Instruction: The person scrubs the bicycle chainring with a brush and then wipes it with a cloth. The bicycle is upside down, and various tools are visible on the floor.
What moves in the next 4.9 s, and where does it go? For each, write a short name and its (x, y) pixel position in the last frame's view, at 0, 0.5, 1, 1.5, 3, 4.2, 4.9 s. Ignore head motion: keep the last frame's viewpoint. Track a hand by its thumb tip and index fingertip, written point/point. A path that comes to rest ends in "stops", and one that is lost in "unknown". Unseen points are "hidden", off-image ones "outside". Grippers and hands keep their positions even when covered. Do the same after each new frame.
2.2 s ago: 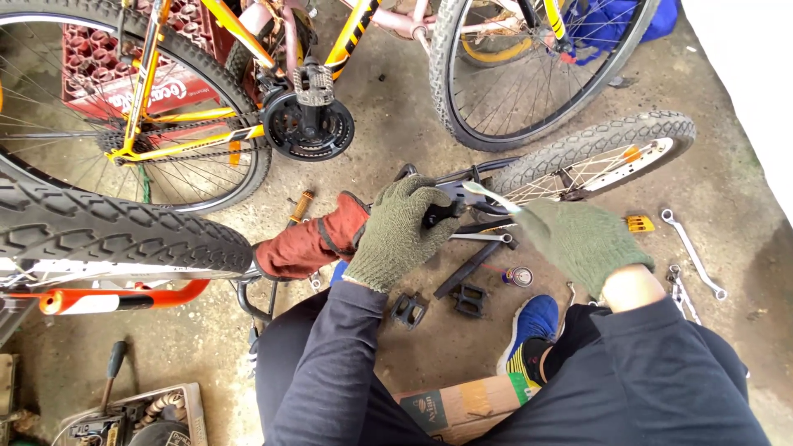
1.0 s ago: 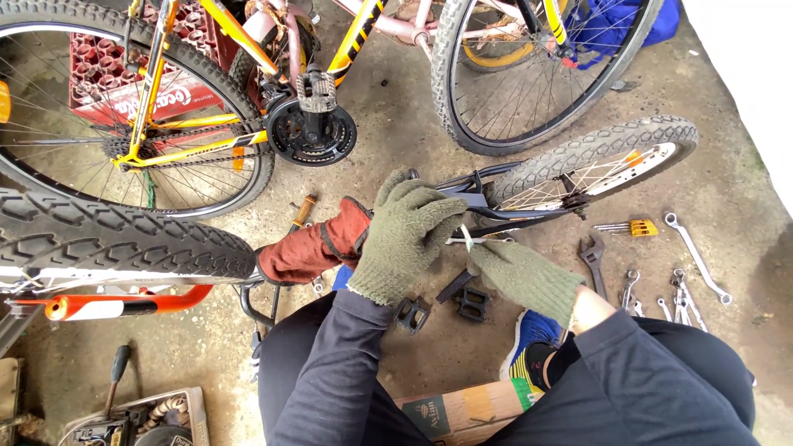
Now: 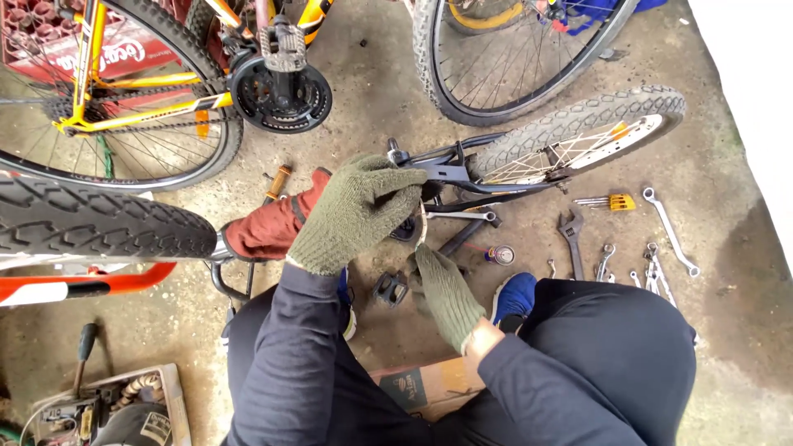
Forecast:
left hand: (414, 195)/(425, 182) (411, 195)/(424, 175) (410, 198)/(423, 182) (414, 195)/(424, 180) (415, 194)/(424, 177) (410, 191)/(420, 155) (403, 194)/(403, 157)
right hand: (429, 247)/(419, 268) (437, 253)/(415, 252) (423, 252)/(407, 267) (435, 248)/(410, 256) (424, 253)/(412, 264) (417, 274)/(416, 259) (421, 252)/(405, 263)

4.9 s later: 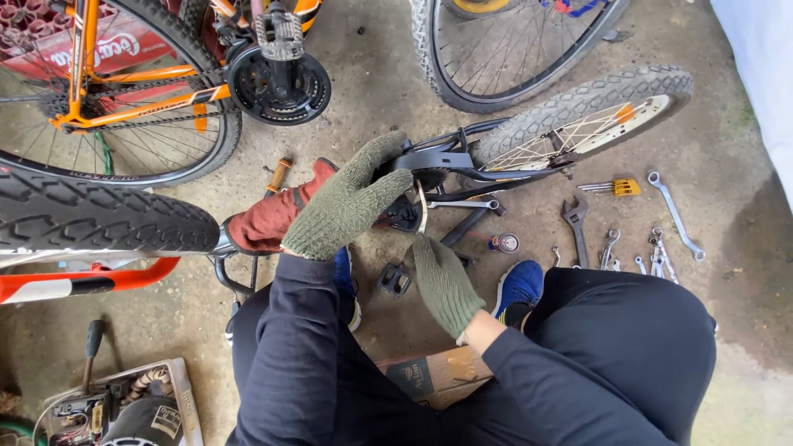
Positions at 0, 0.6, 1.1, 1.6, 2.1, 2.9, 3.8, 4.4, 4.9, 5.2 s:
white and green toothbrush: (424, 221) (428, 220) (424, 212) (424, 221) (425, 216) (422, 221) (429, 231) (449, 233) (460, 177) (456, 167)
bicycle crank with black chainring: (410, 198) (411, 196) (412, 193) (412, 195) (415, 194) (413, 194) (415, 186) (412, 187) (419, 180) (417, 182)
left hand: (402, 181)/(402, 143) (410, 170)/(407, 133) (406, 180)/(404, 136) (410, 184)/(406, 142) (413, 180)/(411, 144) (418, 177)/(407, 132) (401, 187)/(415, 169) (397, 189)/(413, 170) (404, 193)/(423, 166) (433, 206)/(440, 162)
right hand: (421, 241)/(405, 252) (421, 239)/(410, 258) (415, 243)/(403, 243) (413, 245)/(406, 259) (411, 246)/(405, 252) (412, 244)/(401, 254) (432, 245)/(417, 270) (460, 248)/(468, 230) (477, 176)/(479, 163) (471, 162)/(483, 148)

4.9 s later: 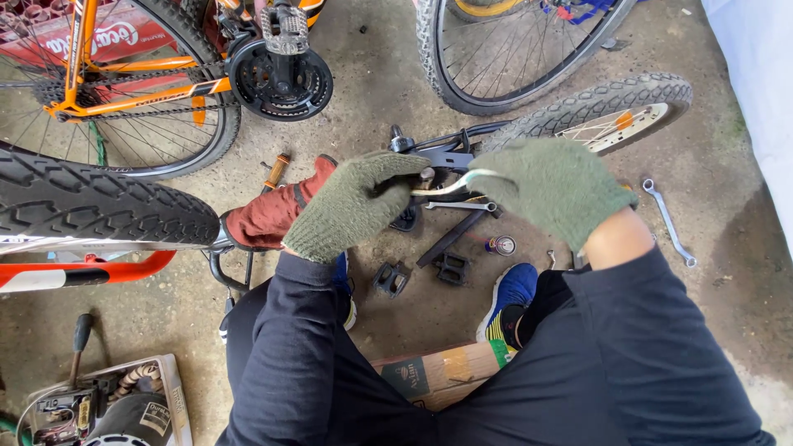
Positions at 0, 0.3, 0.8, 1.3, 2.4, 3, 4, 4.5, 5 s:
white and green toothbrush: (461, 182) (457, 172) (476, 175) (478, 171) (489, 173) (461, 179) (481, 172) (460, 175) (468, 173)
left hand: (406, 196)/(425, 170) (434, 210)/(442, 167) (441, 206)/(447, 169) (435, 204)/(445, 169) (412, 203)/(427, 165) (425, 211)/(434, 167) (420, 207)/(432, 169) (426, 200)/(438, 172) (427, 201)/(448, 164)
right hand: (478, 182)/(479, 169) (472, 167)/(483, 154) (489, 174)/(503, 156) (485, 170)/(507, 148) (510, 172)/(519, 160) (474, 177)/(485, 168) (493, 173)/(508, 163) (473, 176)/(485, 167) (485, 177)/(495, 167)

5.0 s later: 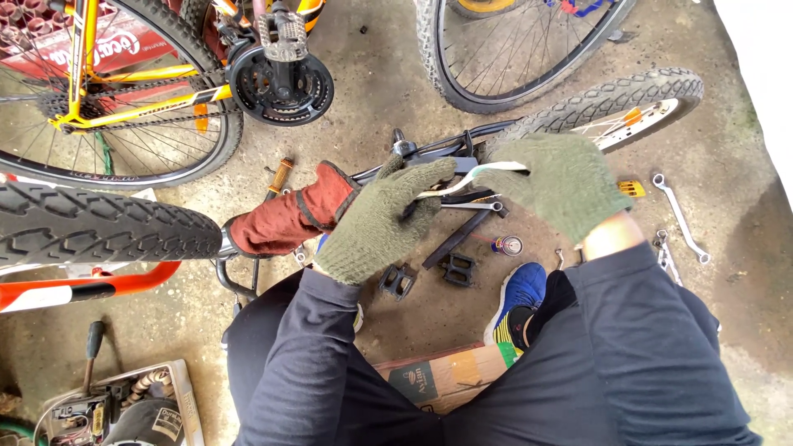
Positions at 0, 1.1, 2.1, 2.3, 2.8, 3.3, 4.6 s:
white and green toothbrush: (471, 175) (489, 172) (473, 178) (494, 166) (484, 168) (463, 191) (454, 210)
bicycle crank with black chainring: (419, 198) (418, 197) (420, 189) (426, 185) stops
left hand: (430, 206)/(449, 168) (430, 202)/(451, 167) (423, 202)/(424, 142) (427, 198)/(420, 144) (424, 203)/(414, 140) (424, 198)/(408, 132) (432, 194)/(436, 177)
right hand: (488, 179)/(499, 168) (494, 171)/(507, 157) (497, 192)/(520, 194) (511, 178)/(527, 186) (509, 182)/(520, 192) (480, 205)/(501, 239) (452, 213)/(492, 254)

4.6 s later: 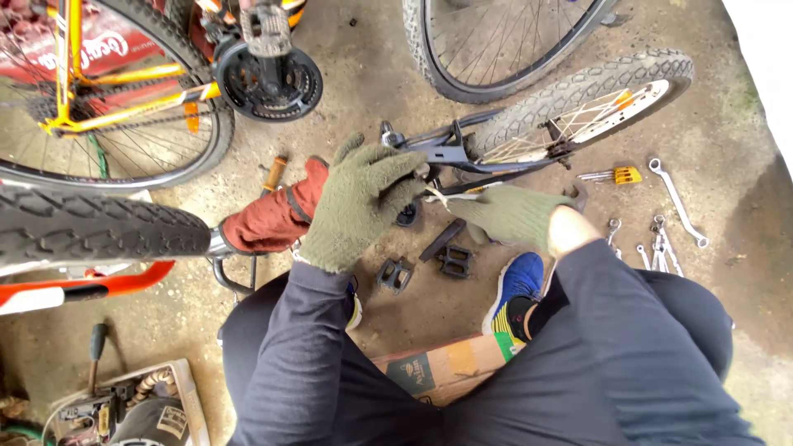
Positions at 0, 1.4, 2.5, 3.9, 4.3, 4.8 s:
white and green toothbrush: (446, 202) (376, 137) (398, 208) (404, 209) (398, 206) (405, 207)
bicycle crank with black chainring: (419, 175) hidden (404, 183) stops
left hand: (421, 186)/(425, 169) (331, 162)/(325, 136) (402, 231)/(390, 198) (410, 238)/(394, 207) (409, 232)/(387, 200) (413, 235)/(390, 202)
right hand: (444, 205)/(486, 246) (417, 177)/(409, 139) (418, 204)/(424, 190) (436, 222)/(416, 189) (437, 214)/(417, 193) (438, 212)/(417, 189)

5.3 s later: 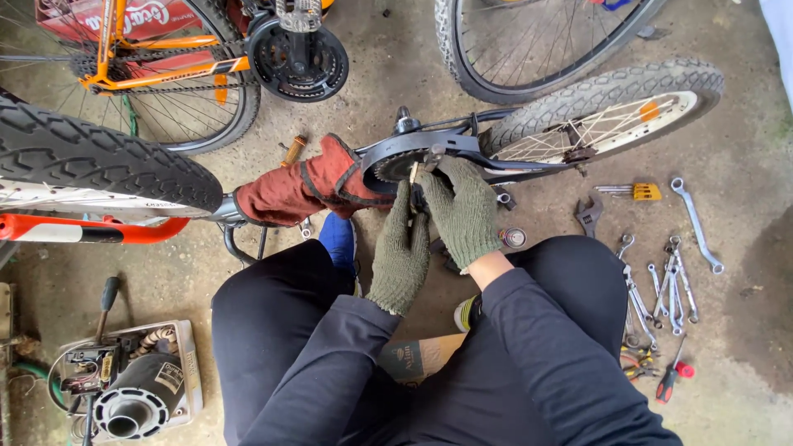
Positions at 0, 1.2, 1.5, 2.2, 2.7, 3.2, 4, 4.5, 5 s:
white and green toothbrush: (411, 186) (432, 199) (427, 202) (434, 195) (426, 188) (410, 184) (431, 188) (414, 188) (439, 200)
left hand: (419, 211)/(394, 180) (436, 212)/(444, 221) (433, 215)/(432, 219) (437, 208)/(430, 198) (450, 201)/(440, 195) (425, 194)/(431, 193) (440, 197)/(444, 196) (424, 194)/(426, 198) (439, 208)/(441, 219)
right hand: (423, 179)/(430, 164) (454, 160)/(462, 139) (449, 148)/(473, 124) (476, 145)/(489, 131) (467, 153)/(483, 135) (471, 149)/(491, 132) (468, 150)/(489, 135) (479, 146)/(488, 133) (479, 149)/(485, 138)

